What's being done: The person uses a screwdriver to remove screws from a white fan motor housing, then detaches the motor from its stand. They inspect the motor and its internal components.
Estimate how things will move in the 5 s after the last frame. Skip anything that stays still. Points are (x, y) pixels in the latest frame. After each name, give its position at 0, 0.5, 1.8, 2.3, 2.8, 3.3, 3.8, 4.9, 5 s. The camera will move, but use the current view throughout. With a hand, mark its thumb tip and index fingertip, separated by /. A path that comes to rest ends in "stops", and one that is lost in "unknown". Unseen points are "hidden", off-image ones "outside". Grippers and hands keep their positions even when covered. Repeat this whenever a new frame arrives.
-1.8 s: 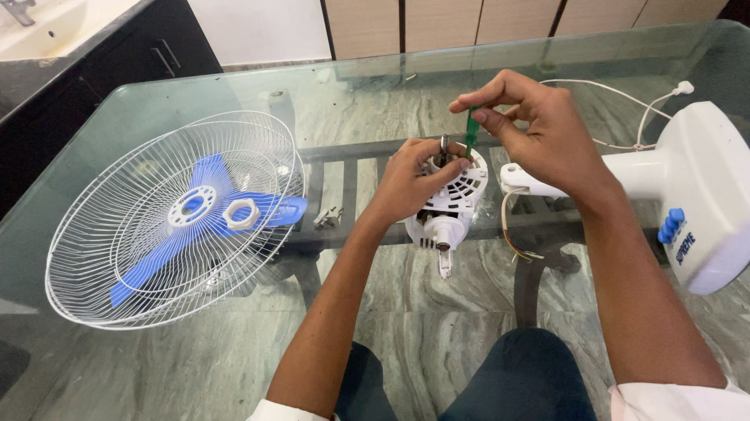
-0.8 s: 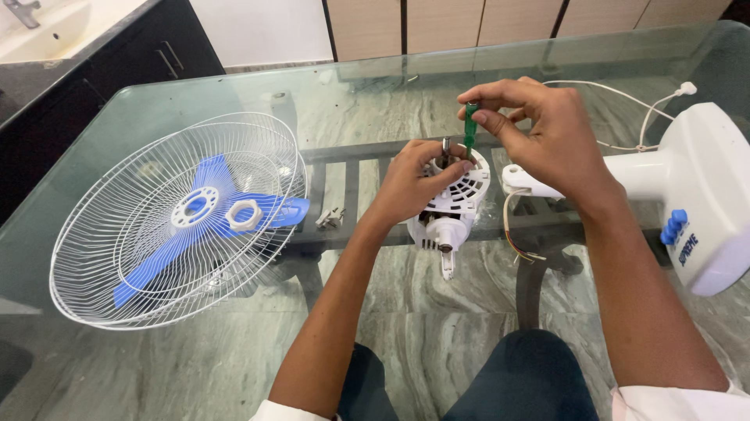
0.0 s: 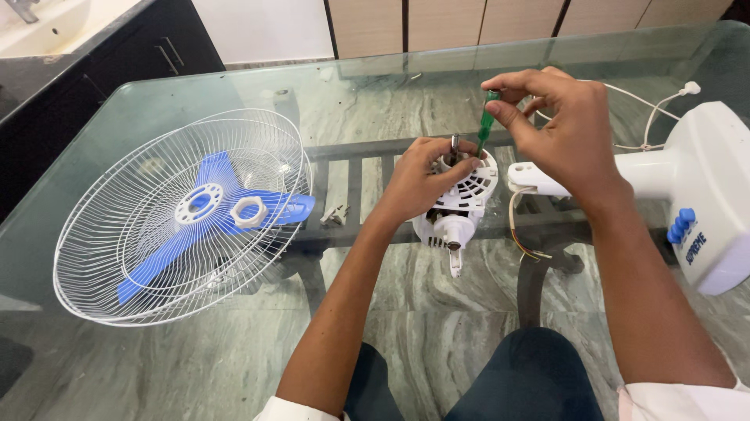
right hand: (490, 105)/(487, 84) (481, 120)/(477, 90) (469, 115)/(481, 82) (495, 106)/(489, 97) (486, 113)/(483, 99) (485, 106)/(488, 72) (476, 110)/(489, 79) (482, 115)/(491, 90) (484, 115)/(488, 91)

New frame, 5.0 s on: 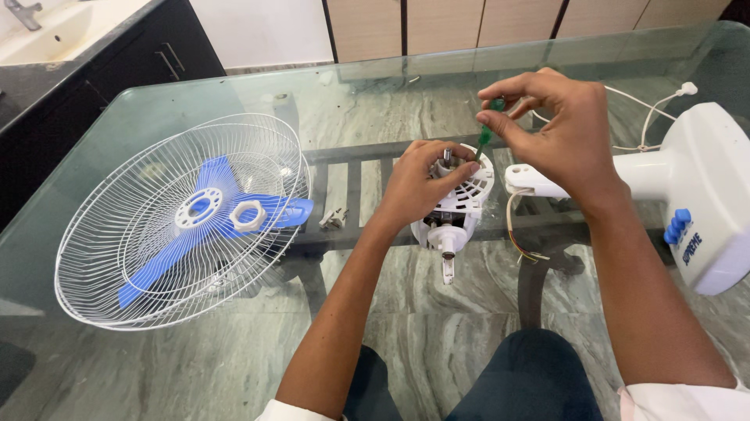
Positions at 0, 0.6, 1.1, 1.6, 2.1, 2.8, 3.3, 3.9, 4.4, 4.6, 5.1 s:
green-handled screwdriver: (487, 131) (515, 142) (494, 161) hidden hidden hidden hidden (526, 129) (523, 132) (525, 132) (532, 111)
small metal screw: hidden hidden hidden hidden hidden (472, 152) (482, 139) hidden hidden hidden hidden
left hand: (475, 170)/(470, 160) (466, 149)/(462, 147) (463, 147)/(461, 149) (463, 147)/(461, 150) (464, 148)/(460, 149) (467, 148)/(461, 147) (480, 148)/(469, 143) (361, 201)/(359, 197) (344, 209)/(342, 198) (343, 212)/(341, 200) (422, 155)/(410, 156)
right hand: (481, 119)/(484, 94) (482, 161)/(482, 149) (472, 175)/(478, 166) (475, 176)/(490, 166) (471, 172)/(495, 168) (480, 157)/(494, 152) (485, 138)/(491, 134) (486, 121)/(489, 115) (481, 135)/(487, 124) (483, 135)/(488, 125) (495, 127)/(496, 104)

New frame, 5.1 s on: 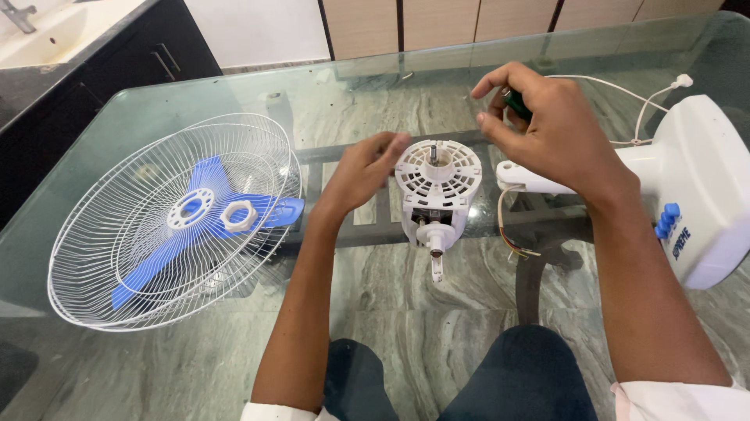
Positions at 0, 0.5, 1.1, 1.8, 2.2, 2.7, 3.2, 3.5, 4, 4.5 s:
green-handled screwdriver: (517, 105) (486, 155) (485, 158) (501, 241) (497, 251) (510, 247) (504, 245) (511, 241) (506, 245) (501, 250)
left hand: (411, 151)/(400, 152) (432, 227)/(426, 140) (445, 204)/(405, 150) (443, 228)/(393, 157) (447, 231)/(390, 166) stops
right hand: (480, 122)/(481, 98) (451, 179)/(448, 146) (448, 165)/(438, 143) (458, 250)/(481, 207) (470, 236)/(475, 205) (484, 229)/(494, 192) (475, 232)/(488, 192) (481, 227)/(487, 193) (475, 234)/(477, 205) (466, 241)/(475, 211)

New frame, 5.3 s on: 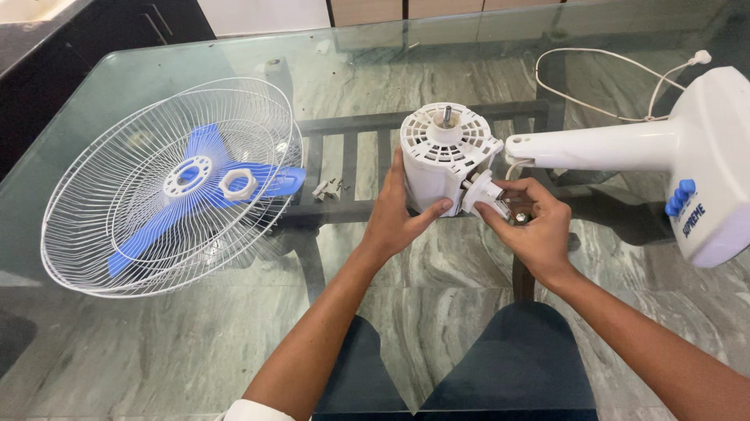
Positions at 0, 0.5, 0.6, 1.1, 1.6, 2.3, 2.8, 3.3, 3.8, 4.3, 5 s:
white fan motor housing: (446, 158) (441, 160) (444, 160) (446, 161) (452, 160) (451, 160) (455, 160) (454, 159) (452, 160) (450, 162) (477, 192)
green-handled screwdriver: (519, 216) (518, 222) (516, 223) (534, 211) (529, 207) (531, 195) (529, 198) (528, 197) (526, 199) (528, 203) hidden
left hand: (449, 204)/(396, 143) (459, 196)/(398, 146) (458, 195)/(396, 144) (401, 168)/(399, 155) (447, 198)/(413, 139) (418, 185)/(397, 140) (443, 196)/(397, 146) (415, 172)/(401, 170) (420, 174)/(400, 162) (446, 199)/(397, 138) (444, 226)/(442, 169)
right hand: (480, 207)/(494, 184) (473, 217)/(486, 198) (470, 218)/(486, 200) (495, 193)/(506, 183) (490, 201)/(498, 183) (511, 198)/(517, 171) (510, 201)/(512, 174) (508, 201)/(512, 173) (508, 202)/(511, 173) (492, 202)/(509, 159) (482, 224)/(506, 170)

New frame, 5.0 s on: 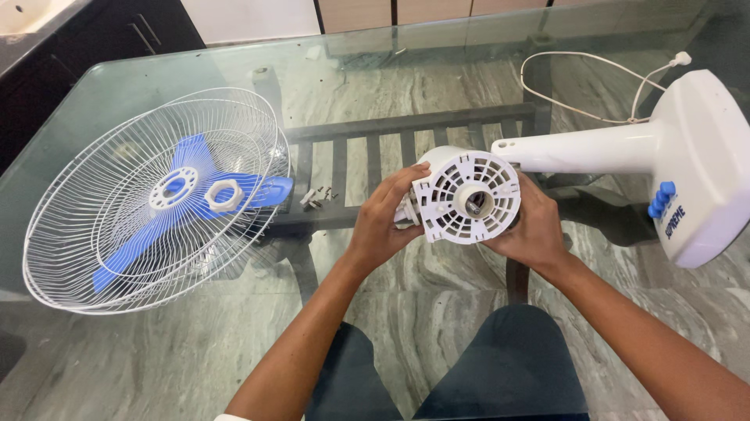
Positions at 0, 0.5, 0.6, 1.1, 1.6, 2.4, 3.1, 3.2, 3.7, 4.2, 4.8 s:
white fan motor housing: (463, 194) (463, 194) (464, 195) (464, 195) (462, 187) (452, 189) (436, 176) (439, 175) (452, 183) (461, 192) (456, 191)
left hand: (432, 229)/(427, 173) (433, 229)/(427, 174) (433, 230)/(427, 174) (433, 231)/(427, 174) (439, 228)/(417, 166) (438, 230)/(413, 168) (419, 213)/(399, 164) (414, 212)/(397, 164) (425, 227)/(411, 186) (426, 243)/(407, 171) (446, 237)/(393, 158)
right hand: (470, 226)/(491, 171) (470, 229)/(489, 172) (468, 228)/(490, 173) (470, 226)/(489, 174) (469, 225)/(500, 160) (466, 233)/(504, 162) (478, 215)/(489, 162) (482, 224)/(494, 160) (472, 243)/(498, 158) (491, 245)/(512, 150) (486, 233)/(510, 141)

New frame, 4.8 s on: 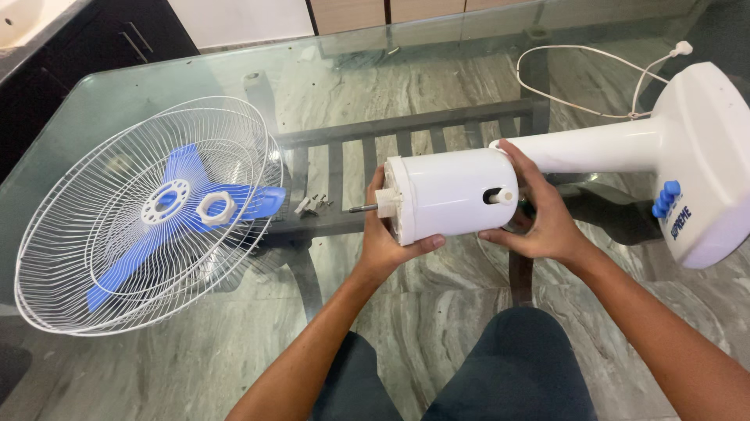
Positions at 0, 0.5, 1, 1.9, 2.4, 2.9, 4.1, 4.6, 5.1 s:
white fan motor housing: (450, 195) (434, 195) (439, 197) (439, 197) (438, 198) (438, 200) (444, 197) (437, 191) (435, 194)
green-handled screwdriver: hidden (527, 219) (529, 216) (531, 220) (535, 214) (536, 213) (532, 202) (557, 199) (540, 201)
right hand: (482, 236)/(502, 143) (492, 204)/(491, 186) (496, 200)/(504, 185) (504, 196)/(504, 186) (498, 203)/(510, 188) (497, 201)/(521, 201) (508, 179)/(527, 198) (508, 200)/(510, 179) (500, 202)/(504, 189)

